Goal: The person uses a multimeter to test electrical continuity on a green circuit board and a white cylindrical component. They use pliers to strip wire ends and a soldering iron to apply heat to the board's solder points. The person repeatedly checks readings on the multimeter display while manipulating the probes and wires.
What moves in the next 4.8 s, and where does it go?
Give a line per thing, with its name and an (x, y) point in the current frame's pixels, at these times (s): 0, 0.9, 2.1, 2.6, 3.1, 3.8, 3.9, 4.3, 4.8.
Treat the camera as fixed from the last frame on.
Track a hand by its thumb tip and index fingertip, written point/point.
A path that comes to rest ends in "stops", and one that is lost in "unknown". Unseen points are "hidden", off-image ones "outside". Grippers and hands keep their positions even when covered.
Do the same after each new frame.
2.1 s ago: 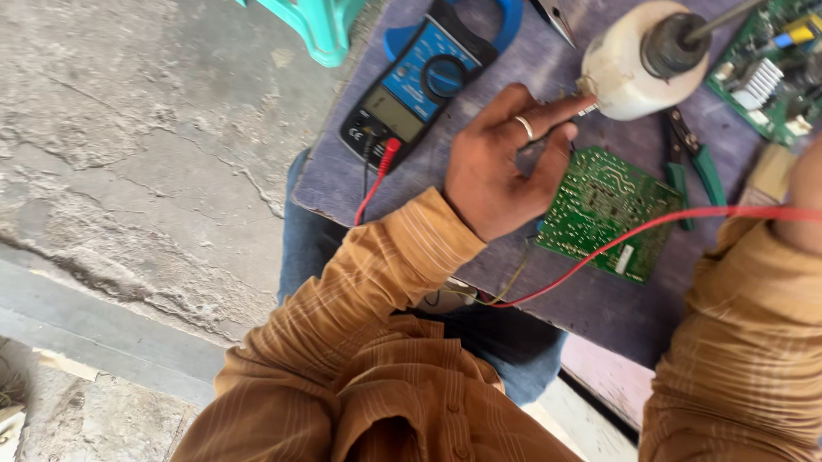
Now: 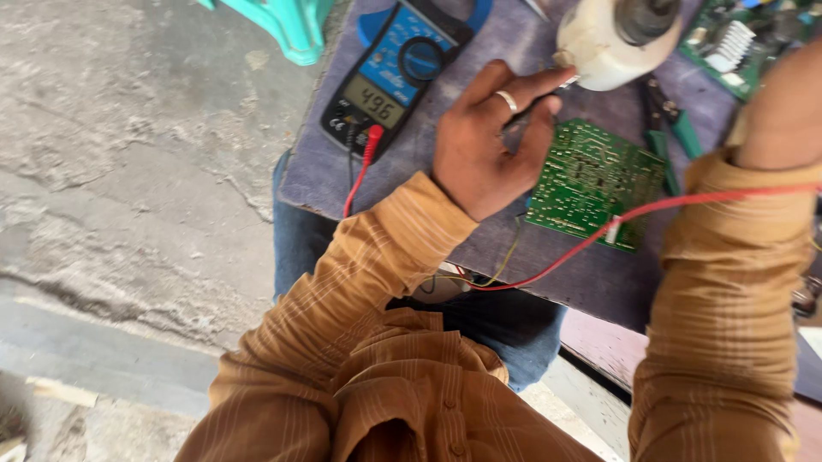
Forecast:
black multimeter probe: (524, 112) (530, 114) (554, 153) (568, 152) (565, 146) (560, 164) (567, 156) (565, 158) (564, 162)
red multimeter probe with gray wrapped handle: hidden hidden (766, 135) (772, 163) (770, 162) (756, 164) (755, 164) (748, 166) (748, 170)
left hand: (548, 104)/(563, 71) (551, 107)/(574, 68) (540, 162)/(577, 122) (552, 149)/(596, 122) (554, 152)/(586, 122) (553, 155)/(600, 127) (554, 157)/(599, 129) (551, 157)/(600, 126) (546, 157)/(598, 136)

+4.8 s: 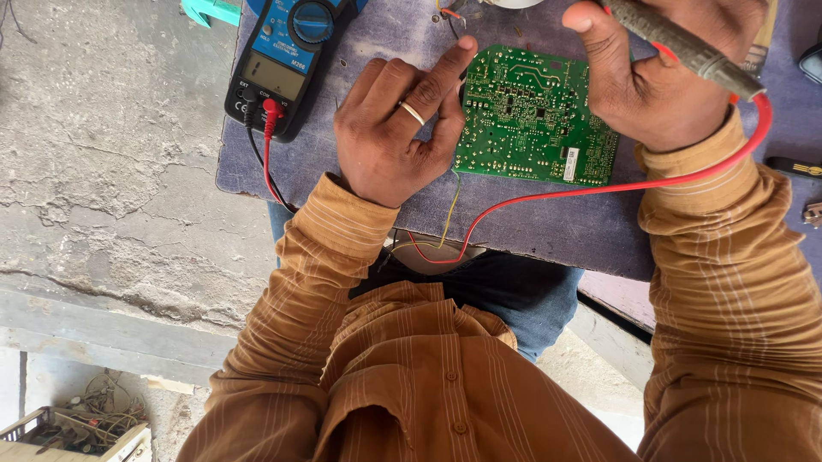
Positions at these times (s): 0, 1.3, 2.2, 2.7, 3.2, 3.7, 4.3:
red multimeter probe with gray wrapped handle: (674, 42) (563, 14) (556, 20) stops
right hand: (597, 14)/(604, 2) (514, 47)/(512, 47) (509, 53)/(506, 49) (515, 55)/(507, 50) (508, 52)/(507, 48) (508, 51)/(506, 47) (512, 43)/(507, 44)

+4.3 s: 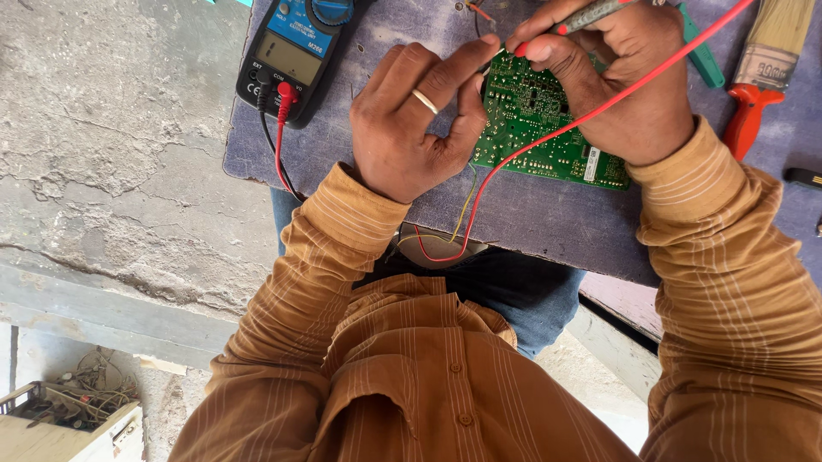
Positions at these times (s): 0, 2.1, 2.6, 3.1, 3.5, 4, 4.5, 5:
black multimeter probe: (482, 71) (451, 70) (451, 67) (424, 50) (413, 46) (413, 45) (417, 46) (426, 50)
red multimeter probe with gray wrapped handle: (586, 15) (655, 45) (645, 43) (629, 38) (615, 35) (654, 43) (623, 46) (642, 50)
left hand: (471, 77)/(489, 39) (465, 69)/(469, 38) (464, 66)/(470, 34) (440, 45)/(433, 24) (437, 32)/(425, 12) (436, 35)/(427, 15) (440, 35)/(431, 13) (447, 44)/(436, 12)
right hand: (541, 39)/(535, 40) (575, 38)/(569, 36) (588, 30)/(582, 31) unknown

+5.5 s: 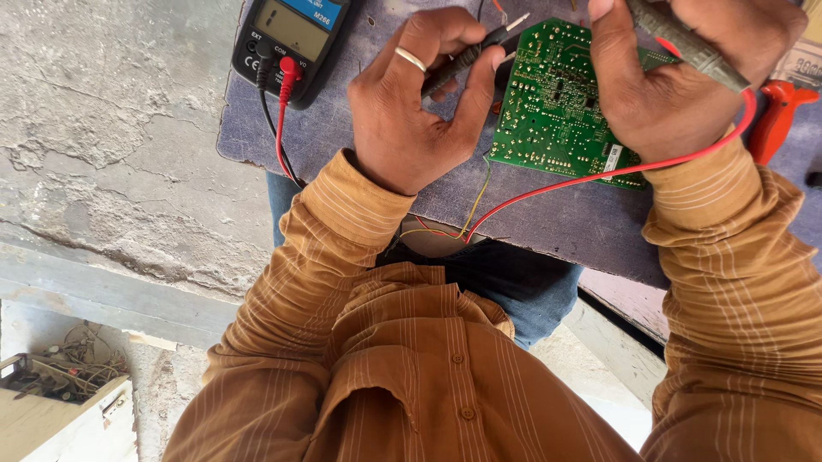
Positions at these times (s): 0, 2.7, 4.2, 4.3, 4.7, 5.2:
black multimeter probe: (460, 62) hidden (497, 15) (489, 20) (497, 16) (527, 4)
red multimeter probe with gray wrapped handle: (683, 40) (628, 82) (630, 64) (624, 71) (609, 73) (600, 75)
left hand: (494, 52)/(474, 28) outside/(523, 24) outside/(526, 7) outside/(529, 1) outside/(528, 7) (537, 20)/(519, 7)
right hand: outside (619, 29)/(629, 26) (628, 19)/(622, 20) (613, 14)/(615, 15) (587, 10)/(602, 20) (580, 19)/(596, 25)

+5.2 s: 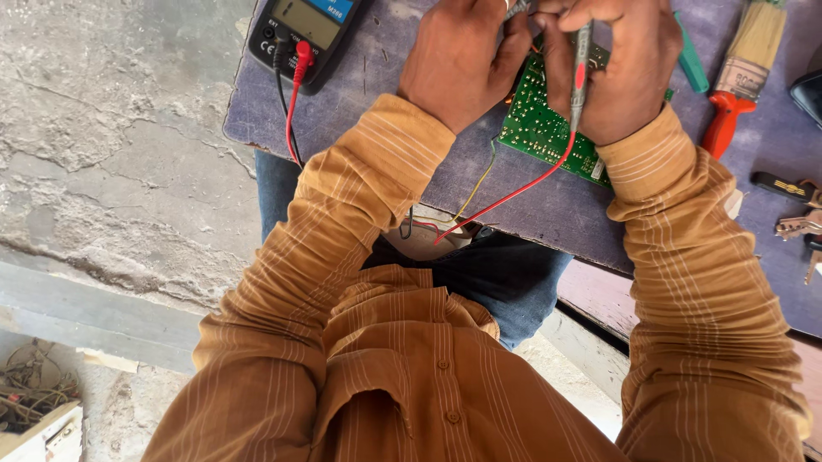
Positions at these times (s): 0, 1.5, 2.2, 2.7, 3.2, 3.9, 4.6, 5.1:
black multimeter probe: (516, 9) (515, 7) hidden hidden (512, 23) (487, 26) hidden hidden
red multimeter probe with gray wrapped handle: (581, 67) (625, 45) (603, 64) (605, 56) (607, 50) (606, 57) (581, 74) (579, 77)
left hand: (524, 24)/(509, 11) (534, 14)/outside (526, 24)/outside (535, 27)/(537, 2) (538, 20)/(538, 21) (532, 18)/(529, 27) (525, 20)/(519, 45) (527, 20)/(523, 41)
right hand: (563, 20)/(578, 20) (579, 10)/(571, 8) (591, 14)/(582, 16) (587, 20)/(578, 24) (583, 28)/(574, 32) (582, 28)/(578, 31) (576, 39)/(569, 37) (569, 50)/(563, 46)

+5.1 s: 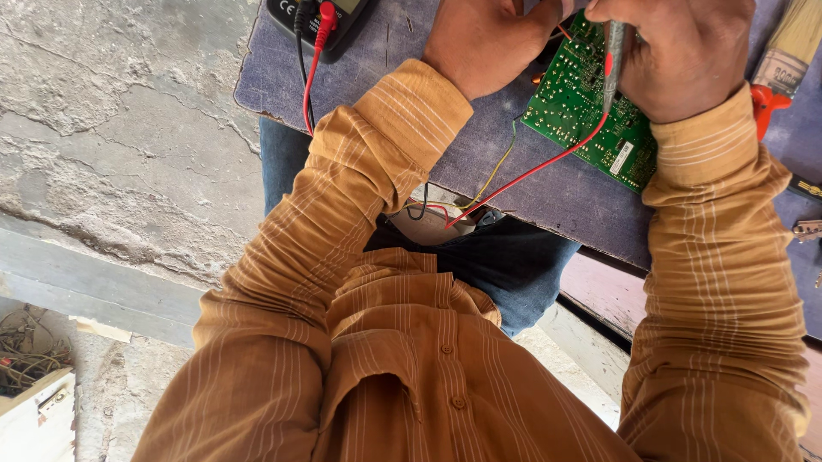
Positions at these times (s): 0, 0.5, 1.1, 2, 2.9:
red multimeter probe with gray wrapped handle: (613, 59) (601, 70) (663, 34) (646, 39) (619, 55)
left hand: outside/(556, 17) outside/(557, 14) outside/(545, 15) outside outside
right hand: (605, 30)/(600, 24) (589, 43)/(585, 33) (627, 40)/(633, 23) (615, 6)/outside (592, 46)/(618, 55)

